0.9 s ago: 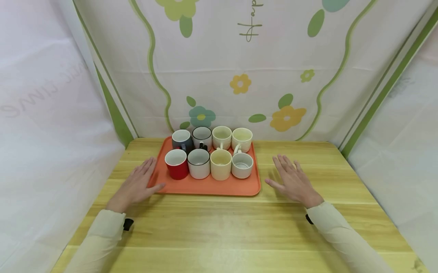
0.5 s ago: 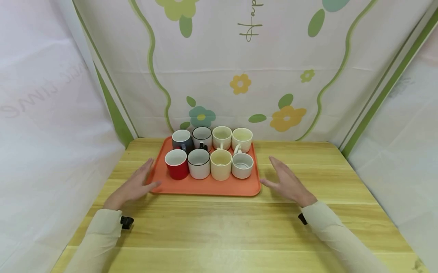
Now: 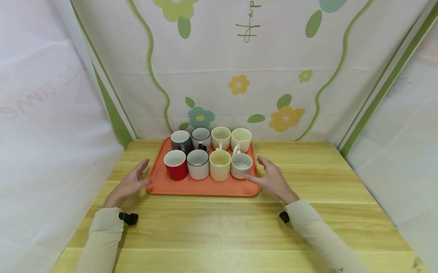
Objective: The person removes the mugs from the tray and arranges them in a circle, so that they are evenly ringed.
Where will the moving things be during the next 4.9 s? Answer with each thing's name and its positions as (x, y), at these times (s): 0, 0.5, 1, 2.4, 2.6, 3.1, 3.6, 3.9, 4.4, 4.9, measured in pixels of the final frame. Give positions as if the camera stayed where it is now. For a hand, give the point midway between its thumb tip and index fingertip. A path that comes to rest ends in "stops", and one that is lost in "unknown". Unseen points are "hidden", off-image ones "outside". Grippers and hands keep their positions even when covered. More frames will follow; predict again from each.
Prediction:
short white mug: (241, 166) (241, 166) (241, 166) (247, 165) (254, 163) (273, 157) (276, 161) stops
right hand: (251, 167) (247, 165) (241, 166) (249, 164) (256, 162) (276, 155) (280, 158) (280, 159) (283, 159) (268, 155)

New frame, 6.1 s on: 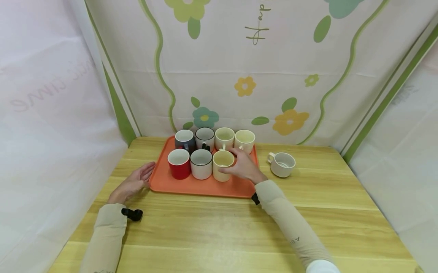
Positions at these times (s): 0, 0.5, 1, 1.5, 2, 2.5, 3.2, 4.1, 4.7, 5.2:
pale yellow mug: (222, 165) (223, 167) (230, 171) (260, 163) (303, 153) (314, 147) (304, 152) (298, 155) stops
right hand: (221, 161) (221, 163) (228, 167) (261, 158) (306, 148) (316, 143) (307, 148) (300, 150) (296, 142) (255, 147)

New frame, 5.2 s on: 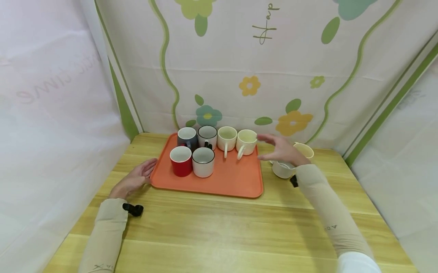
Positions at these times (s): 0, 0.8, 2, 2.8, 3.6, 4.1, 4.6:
white mug with black rim: (203, 162) (203, 162) (204, 164) (245, 181) (321, 182) (326, 169) (324, 167)
right hand: (258, 147) (208, 158) (203, 158) (245, 178) (325, 177) (331, 164) (329, 160)

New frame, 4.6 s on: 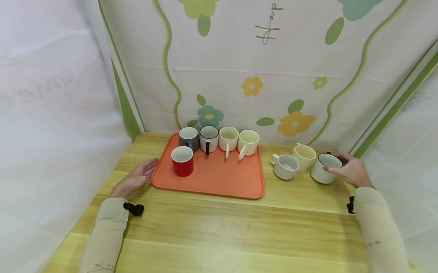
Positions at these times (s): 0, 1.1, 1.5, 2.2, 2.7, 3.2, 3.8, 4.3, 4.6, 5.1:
red mug: (183, 162) (183, 162) (183, 162) (183, 162) (183, 162) (182, 161) (182, 166) (189, 174) (211, 182) (266, 193)
right hand: (332, 162) (326, 151) (294, 146) (222, 152) (192, 155) (183, 156) (179, 161) (186, 171) (209, 178) (266, 188)

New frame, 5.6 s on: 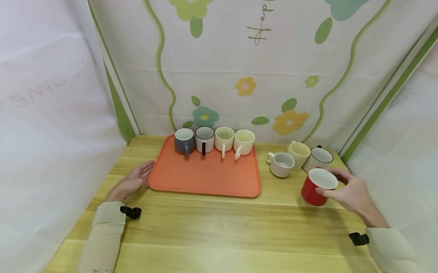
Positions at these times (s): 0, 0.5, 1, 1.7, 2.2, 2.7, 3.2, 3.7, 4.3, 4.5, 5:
red mug: (318, 187) (342, 179) (341, 174) stops
wide cream mug with large handle: (244, 142) (244, 142) (244, 142) (244, 142) (244, 142) (244, 142) (244, 142) (245, 141) (245, 143) (244, 145) (249, 160)
right hand: (323, 182) (349, 174) (347, 171) (344, 171) (327, 159) (274, 154) (241, 154) (236, 151) (243, 150) (247, 151) (263, 163)

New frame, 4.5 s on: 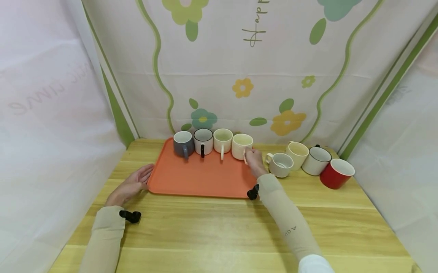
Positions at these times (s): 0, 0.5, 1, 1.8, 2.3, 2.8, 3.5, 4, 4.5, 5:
wide cream mug with large handle: (242, 146) (246, 160) (284, 185) hidden hidden (345, 194) stops
right hand: (246, 152) (262, 164) (311, 188) unknown

